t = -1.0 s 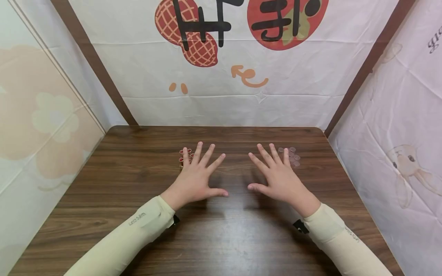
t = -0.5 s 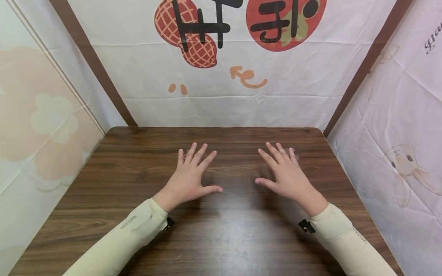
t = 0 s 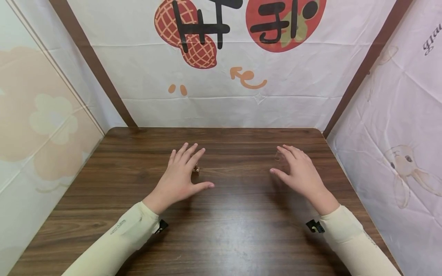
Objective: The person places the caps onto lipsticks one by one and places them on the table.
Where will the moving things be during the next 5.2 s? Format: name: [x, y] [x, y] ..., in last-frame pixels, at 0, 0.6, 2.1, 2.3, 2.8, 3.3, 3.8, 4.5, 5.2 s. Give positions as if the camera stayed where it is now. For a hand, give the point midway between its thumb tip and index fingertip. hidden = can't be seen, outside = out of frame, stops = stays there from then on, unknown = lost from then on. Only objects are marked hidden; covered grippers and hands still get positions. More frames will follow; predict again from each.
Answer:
left hand: [200, 167] [191, 166] [176, 168] [175, 168] [173, 166] [170, 165] [170, 166] [173, 168] [173, 168]
right hand: [265, 159] [281, 157] [287, 168] [286, 167] [287, 166] [286, 167] [289, 168] [284, 166] [277, 166]

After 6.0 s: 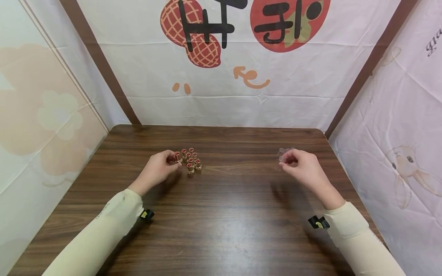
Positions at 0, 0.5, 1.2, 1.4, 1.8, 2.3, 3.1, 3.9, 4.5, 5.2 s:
red lipstick in gold tube: [178, 158] [191, 154] [222, 161] [227, 162] [236, 165] [238, 166] [239, 168] [240, 168] [247, 161] [256, 158]
clear plastic lipstick cap: [282, 159] [281, 156] [269, 152] [266, 149] [251, 150] [242, 153] [242, 157] [241, 159] [248, 153] hidden
left hand: [170, 162] [185, 161] [212, 167] [217, 167] [225, 169] [228, 170] [231, 169] [231, 170] [237, 164] [249, 158]
right hand: [273, 163] [272, 160] [262, 150] [257, 149] [243, 149] [235, 154] [233, 160] [233, 161] [244, 150] [246, 150]

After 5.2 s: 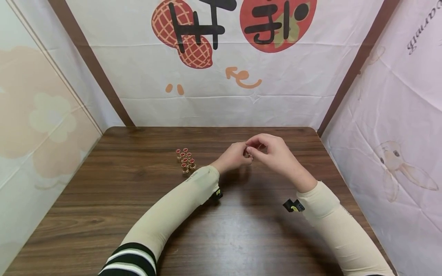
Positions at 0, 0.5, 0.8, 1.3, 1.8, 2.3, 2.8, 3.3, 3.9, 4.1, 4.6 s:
left hand: [242, 157] [244, 156] [242, 157] [241, 158] [242, 158] [238, 153] [234, 151] [218, 155] [202, 159] [198, 159] [185, 165]
right hand: [238, 148] [238, 148] [239, 148] [238, 148] [239, 148] [239, 149] [240, 150] [244, 152] [249, 153] [252, 153] [260, 153]

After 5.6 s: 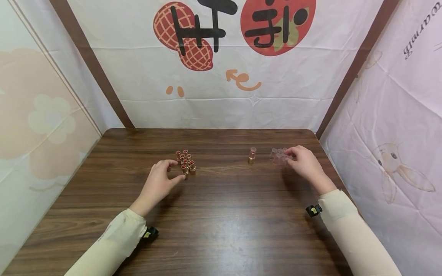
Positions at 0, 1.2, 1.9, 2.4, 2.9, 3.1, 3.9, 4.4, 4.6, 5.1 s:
red lipstick in gold tube: [185, 169] [185, 169] [186, 170] [186, 170] [186, 170] [186, 170] [212, 169] [225, 171] [229, 171] [235, 170]
clear plastic lipstick cap: [287, 156] [287, 155] [291, 155] [290, 152] [286, 150] [281, 150] [265, 150] [254, 150] [251, 151] [240, 155]
left hand: [172, 170] [174, 172] [177, 174] [177, 175] [177, 175] [177, 175] [202, 176] [214, 177] [218, 177] [224, 175]
right hand: [278, 156] [281, 157] [283, 154] [284, 151] [279, 148] [275, 147] [258, 147] [249, 146] [244, 147] [233, 153]

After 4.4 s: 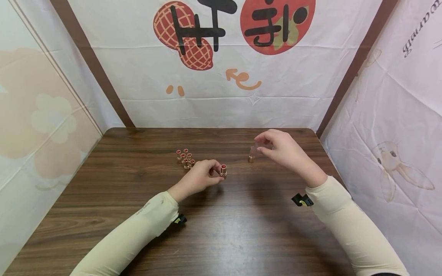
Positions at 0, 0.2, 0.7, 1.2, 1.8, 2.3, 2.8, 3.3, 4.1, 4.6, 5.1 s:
red lipstick in gold tube: [224, 170] [228, 170] [233, 169] [235, 169] [235, 167] [235, 167] [235, 165] [238, 158] stops
clear plastic lipstick cap: [253, 150] [250, 150] [239, 155] [236, 159] [235, 158] [236, 158] [236, 156] [239, 150] [240, 147] [242, 148] [242, 150]
left hand: [213, 176] [217, 176] [223, 175] [224, 173] [225, 171] [226, 171] [225, 168] [228, 162] stops
right hand: [248, 146] [243, 146] [232, 152] [229, 157] [227, 160] [227, 161] [228, 158] [238, 150] [243, 149] stops

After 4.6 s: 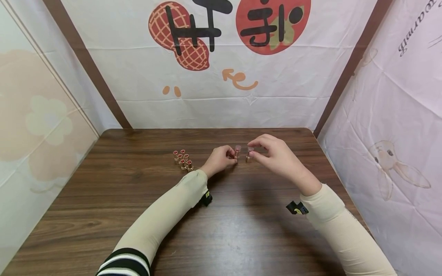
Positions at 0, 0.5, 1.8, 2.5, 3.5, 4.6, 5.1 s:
left hand: [226, 158] [227, 159] [220, 154] [198, 161] [173, 166] stops
right hand: [240, 151] [241, 151] [240, 152] [243, 153] [259, 152] [272, 158] [271, 160]

